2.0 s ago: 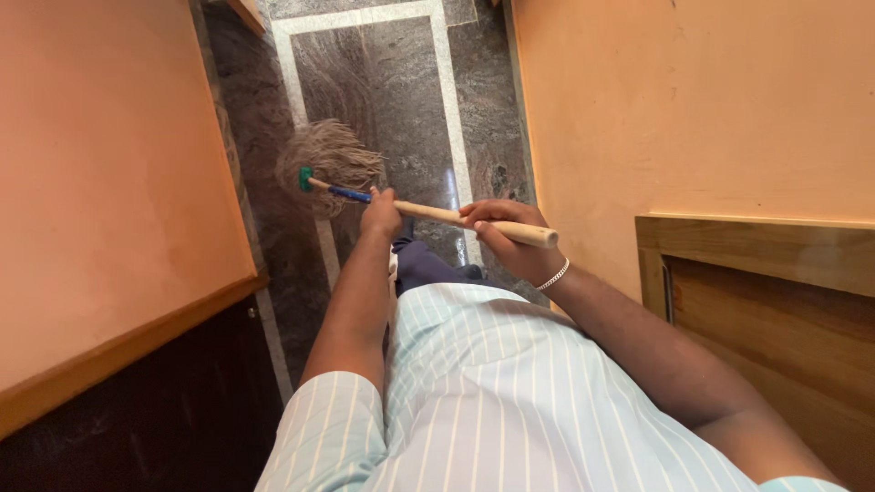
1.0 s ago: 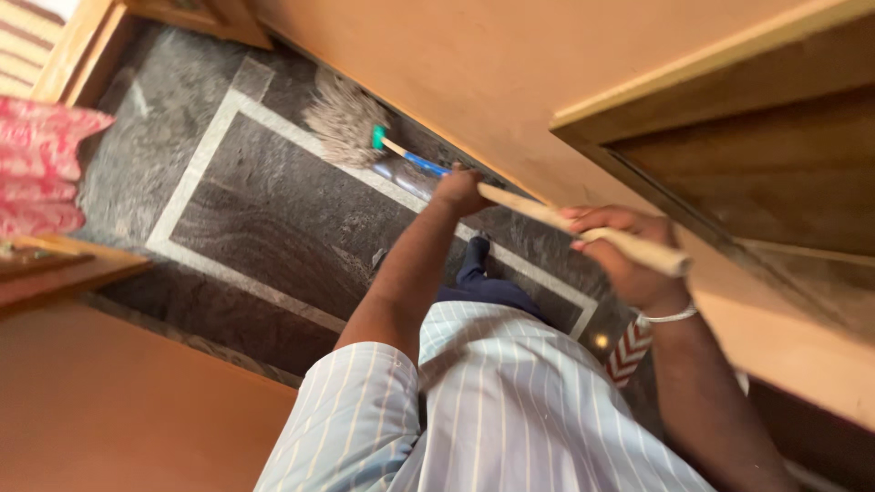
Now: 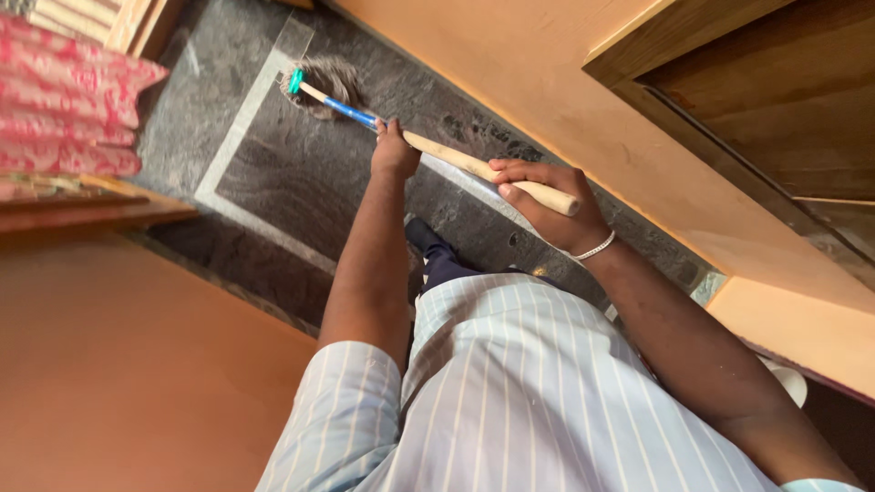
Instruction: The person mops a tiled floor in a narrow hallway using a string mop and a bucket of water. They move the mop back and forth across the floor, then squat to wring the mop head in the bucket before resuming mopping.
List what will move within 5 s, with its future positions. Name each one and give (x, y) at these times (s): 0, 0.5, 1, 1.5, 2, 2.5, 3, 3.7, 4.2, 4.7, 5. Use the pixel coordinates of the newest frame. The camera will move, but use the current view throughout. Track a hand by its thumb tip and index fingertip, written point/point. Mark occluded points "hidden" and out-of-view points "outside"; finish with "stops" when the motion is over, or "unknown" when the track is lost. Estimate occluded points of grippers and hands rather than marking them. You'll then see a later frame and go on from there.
string mop with wooden handle: (366, 120) (556, 205) (522, 268) (411, 349) (474, 267) (403, 278) (271, 386) (389, 442) (547, 324) (497, 426) (462, 488)
left hand: (418, 143)/(397, 119) (587, 199)/(580, 192) (541, 238)/(537, 232) (425, 294)/(424, 292) (511, 230)/(510, 225) (466, 234)/(467, 230) (318, 306)/(319, 303) (397, 341)/(394, 337) (536, 263)/(528, 258) (487, 361)/(478, 352) (456, 414)/(444, 413)
right hand: (506, 187)/(500, 179) (758, 273)/(750, 267) (709, 313)/(690, 311) (553, 372)/(543, 374) (619, 354)/(607, 349) (531, 328)/(521, 332) (303, 397)/(306, 408) (433, 491)/outside (624, 442)/(610, 428) outside outside

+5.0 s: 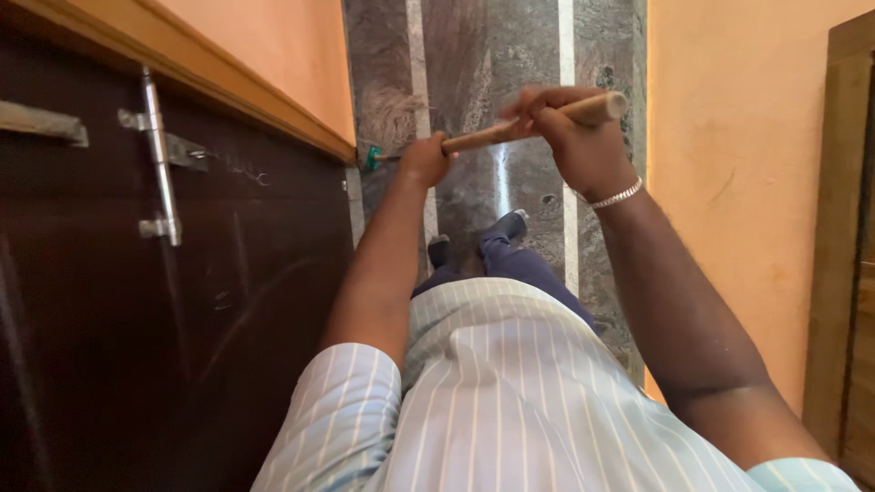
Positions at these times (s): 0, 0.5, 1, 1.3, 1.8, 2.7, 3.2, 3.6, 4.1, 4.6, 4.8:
string mop with wooden handle: (448, 145) (531, 192) (502, 173) (445, 197) (450, 217) (639, 281) (519, 291) (584, 264) (724, 269) (750, 209) (760, 156)
left hand: (458, 153)/(447, 147) (540, 193)/(536, 187) (511, 178)/(505, 174) (468, 197)/(455, 192) (492, 207)/(490, 198) (647, 294)/(648, 285) (523, 283)/(507, 258) (573, 261)/(570, 247) (696, 306)/(695, 302) (710, 260)/(710, 261) (702, 199)/(696, 202)
right hand: (534, 112)/(518, 126) (564, 216)/(554, 211) (585, 185)/(569, 190) (546, 173)/(533, 187) (625, 207)/(626, 229) (874, 406)/(839, 408) (668, 394)/(661, 385) (767, 377)/(749, 372) outside outside outside

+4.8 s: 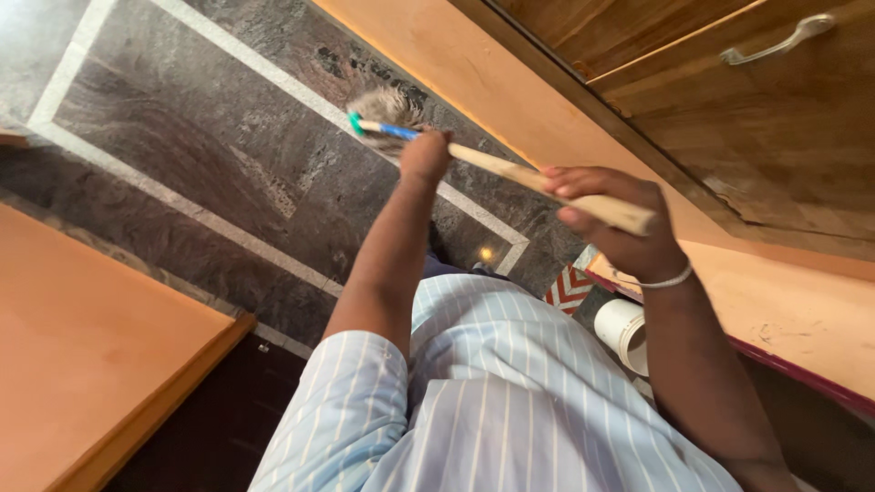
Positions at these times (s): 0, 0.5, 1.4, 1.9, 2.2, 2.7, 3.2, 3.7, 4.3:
string mop with wooden handle: (407, 134) (419, 118) (568, 226) (488, 165) (502, 201) (627, 259) (552, 218) (408, 146) (552, 195)
left hand: (446, 144)/(449, 146) (448, 157)/(446, 144) (584, 245)/(579, 241) (509, 177)/(503, 162) (521, 209)/(516, 198) (628, 287)/(625, 278) (572, 237)/(570, 229) (436, 172)/(421, 150) (562, 212)/(563, 205)
right hand: (561, 218)/(562, 202) (554, 245)/(553, 227) (762, 375)/(759, 366) (716, 336)/(712, 328) (689, 343)/(685, 332) (780, 414)/(786, 404) (758, 334)/(754, 331) (504, 270)/(507, 238) (696, 305)/(703, 292)

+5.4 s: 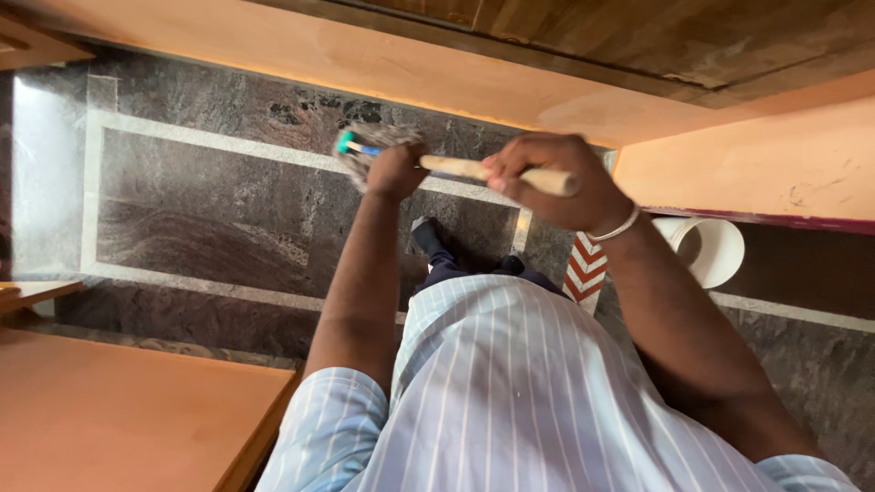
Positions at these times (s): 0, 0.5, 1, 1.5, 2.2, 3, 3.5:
string mop with wooden handle: (424, 161) (409, 168) (643, 241) (599, 233) (366, 170) (458, 181) (722, 238)
left hand: (428, 163)/(427, 158) (456, 178)/(458, 174) (626, 230)/(623, 227) (577, 225)/(573, 216) (378, 166)/(378, 162) (498, 181)/(490, 179) (678, 232)/(676, 228)
right hand: (497, 188)/(507, 186) (548, 196)/(548, 196) (750, 283)/(754, 294) (748, 261)/(736, 268) (388, 182)/(406, 186) (639, 187)/(627, 195) outside

